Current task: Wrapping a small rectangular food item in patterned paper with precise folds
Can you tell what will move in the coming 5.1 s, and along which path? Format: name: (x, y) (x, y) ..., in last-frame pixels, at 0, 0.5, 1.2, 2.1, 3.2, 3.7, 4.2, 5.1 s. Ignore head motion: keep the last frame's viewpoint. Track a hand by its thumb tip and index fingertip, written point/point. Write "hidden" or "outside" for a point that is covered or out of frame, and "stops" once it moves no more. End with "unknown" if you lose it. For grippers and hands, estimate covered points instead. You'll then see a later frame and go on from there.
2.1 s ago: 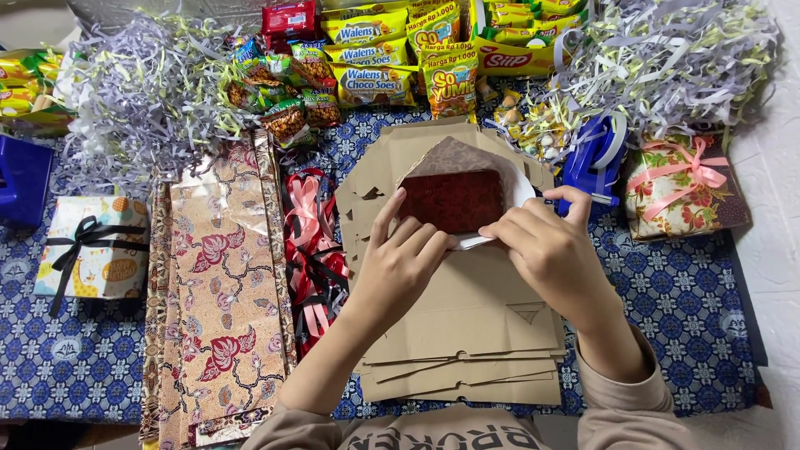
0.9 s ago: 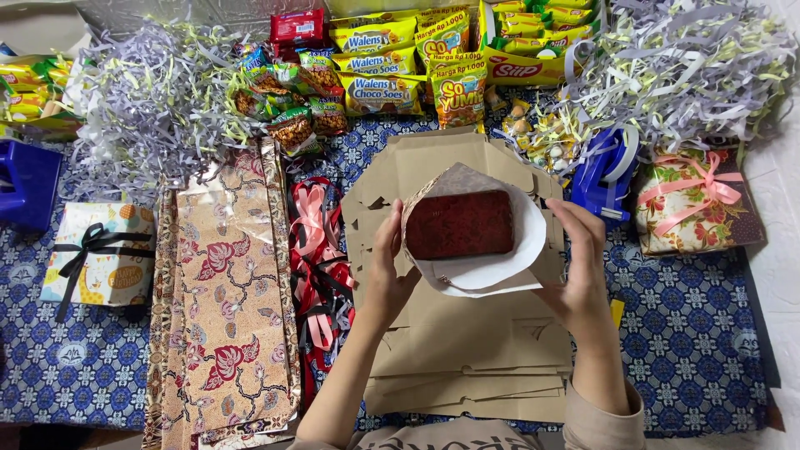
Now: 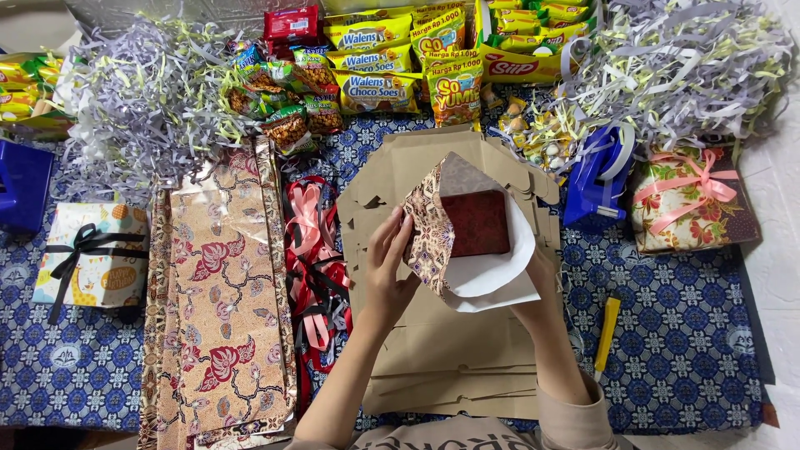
dark red box in batik-patterned wrapping paper: (469, 231) (465, 226) (466, 229) (449, 240) (466, 218) (464, 222) (461, 216) (455, 216)
left hand: (425, 256)/(408, 218) (425, 262)/(434, 224) (427, 266)/(438, 229) (432, 263)/(438, 231) (424, 253)/(425, 239) (422, 252)/(437, 237) (429, 258)/(444, 236) (431, 259)/(450, 245)
right hand: (488, 258)/(500, 221) (488, 261)/(492, 229) (565, 262)/(539, 177) (434, 197)/(432, 189) (406, 256)/(410, 257) (537, 213)/(526, 208) (510, 266)/(504, 230) (485, 254)/(475, 237)

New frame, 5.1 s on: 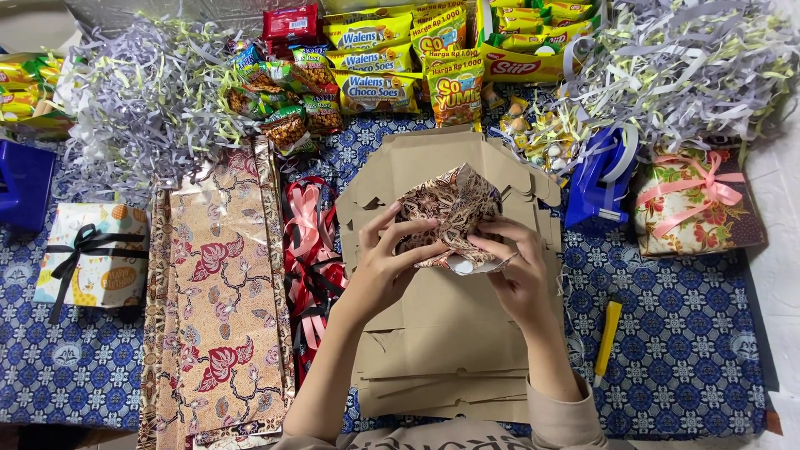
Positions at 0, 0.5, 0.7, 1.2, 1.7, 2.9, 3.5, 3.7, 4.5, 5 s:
left hand: (427, 262)/(447, 248) (456, 273)/(455, 265) (456, 274)/(455, 272) (460, 273)/(470, 260) (466, 278)/(466, 267) (481, 276)/(474, 258) (478, 268)/(470, 263) (480, 277)/(464, 267) (453, 295)/(448, 292) (450, 289)/(452, 281)
right hand: (482, 258)/(472, 241) (479, 259)/(470, 241) (482, 259)/(470, 242) (480, 262)/(472, 242) (482, 263)/(473, 249) (488, 266)/(504, 266) (480, 276)/(504, 270) (472, 273)/(485, 259) (472, 268)/(465, 271) (479, 261)/(465, 269)

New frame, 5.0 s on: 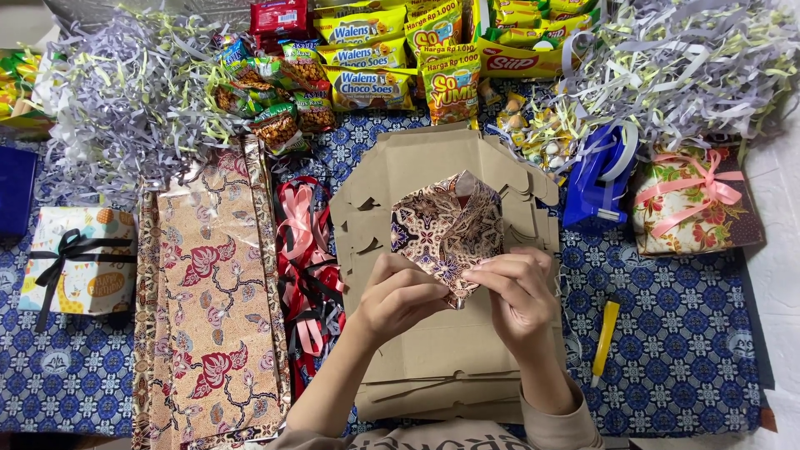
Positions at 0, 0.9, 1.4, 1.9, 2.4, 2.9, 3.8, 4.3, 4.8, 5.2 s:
dark red box in batik-patterned wrapping paper: (446, 233) (445, 227) (445, 227) (445, 230) (450, 235) (453, 247) (451, 257) stops
left hand: (448, 300)/(450, 291) (464, 293)/(468, 291) (464, 276)/(460, 275) (463, 273)/(461, 270) (423, 204)/(434, 182) (437, 204)/(448, 191) (451, 220)/(450, 195) (467, 227)/(465, 204) (456, 218)/(457, 212) (451, 241)/(449, 210)
right hand: (478, 270)/(463, 278) (476, 273)/(465, 277) (485, 260)/(479, 260) (485, 262)/(484, 262) (485, 263)/(486, 259) (494, 213)/(483, 177) (447, 209)/(458, 195) (461, 212)/(466, 204) (480, 207)/(476, 202) (485, 207)/(478, 205)

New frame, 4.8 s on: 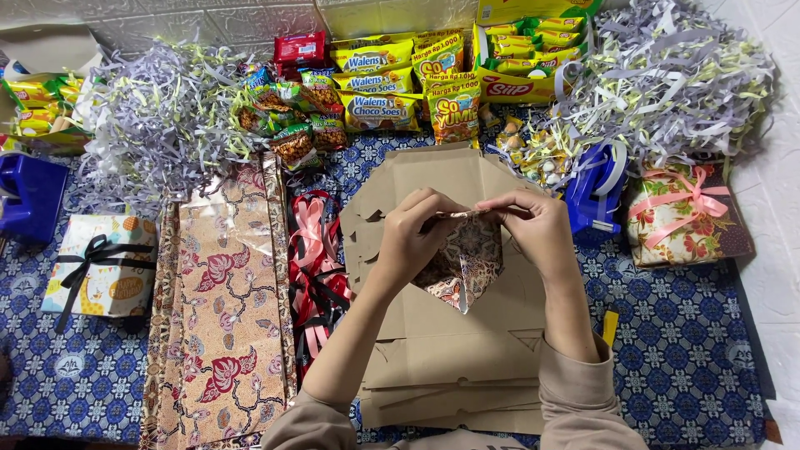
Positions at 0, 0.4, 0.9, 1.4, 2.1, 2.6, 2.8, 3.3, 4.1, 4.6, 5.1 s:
dark red box in batik-patterned wrapping paper: (459, 256) (459, 253) (454, 255) (452, 255) (452, 243) (450, 239) (454, 237) (461, 229) (459, 230) (474, 234) (467, 228)
left hand: (460, 219)/(462, 212) (456, 240)/(455, 210) (441, 241)/(444, 217) (416, 227)/(421, 225) (389, 242)/(395, 218) (421, 263)/(410, 234) (421, 256)/(415, 235) (428, 256)/(430, 232) (427, 258)/(429, 232) (429, 257)/(425, 233) (424, 262)/(426, 231)
right hand: (483, 209)/(479, 205) (487, 210)/(480, 208) (494, 224)/(479, 223) (496, 224)/(480, 230) (499, 214)/(484, 216) (425, 313)/(426, 271) (434, 279)/(432, 278) (448, 269)/(442, 273) (478, 227)/(458, 235) (540, 253)/(515, 238) (450, 244)/(449, 251)

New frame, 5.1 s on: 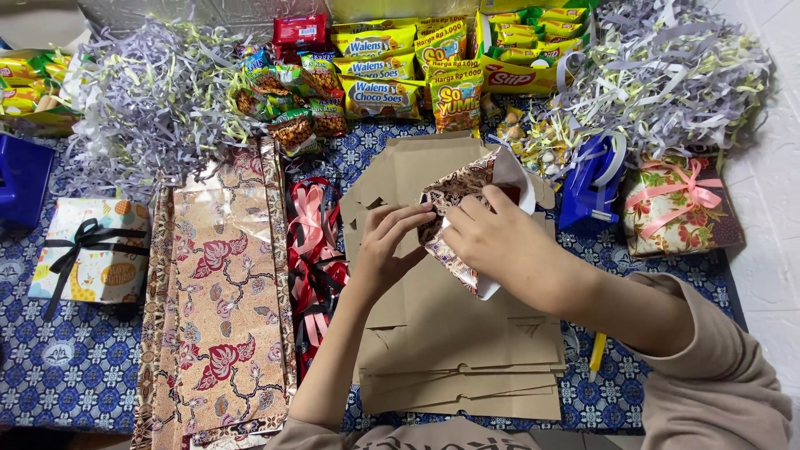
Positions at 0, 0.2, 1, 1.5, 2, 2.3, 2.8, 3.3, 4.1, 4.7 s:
dark red box in batik-patterned wrapping paper: (476, 212) (475, 208) (469, 196) (476, 196) (476, 193) (477, 194) (477, 195) (475, 195) (473, 217) (475, 197)
left hand: (430, 248)/(435, 215) (433, 240)/(408, 191) (442, 244)/(442, 208) (442, 238)/(439, 206) (439, 236)/(440, 210) (442, 241)/(442, 210) (447, 242)/(445, 212) (446, 246)/(447, 208) (440, 256)/(453, 225) (483, 252)/(486, 241)
right hand: (460, 228)/(459, 235) (453, 236)/(459, 244) (473, 219)/(474, 225) (431, 245)/(435, 244) (438, 233)/(437, 239) (446, 230)/(445, 241) (440, 239)/(441, 245) (476, 231)/(478, 241) (505, 267)/(512, 243) (505, 240)/(497, 215)

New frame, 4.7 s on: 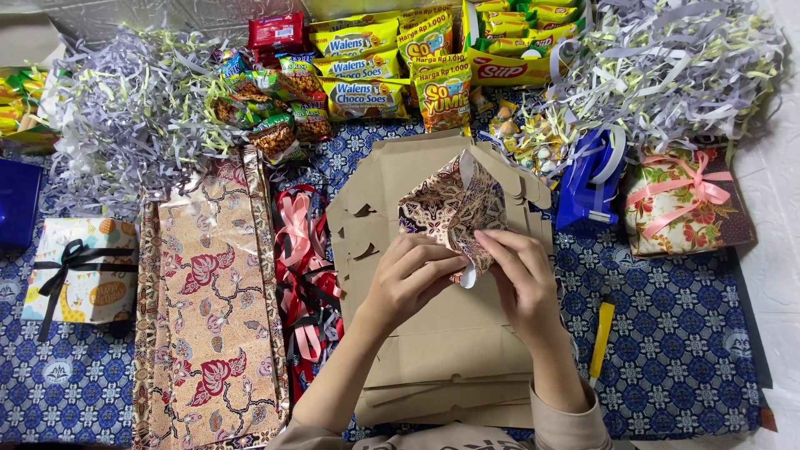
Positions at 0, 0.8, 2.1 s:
right hand: (488, 258)/(477, 235) (492, 255)/(467, 252) (489, 250)/(483, 246)

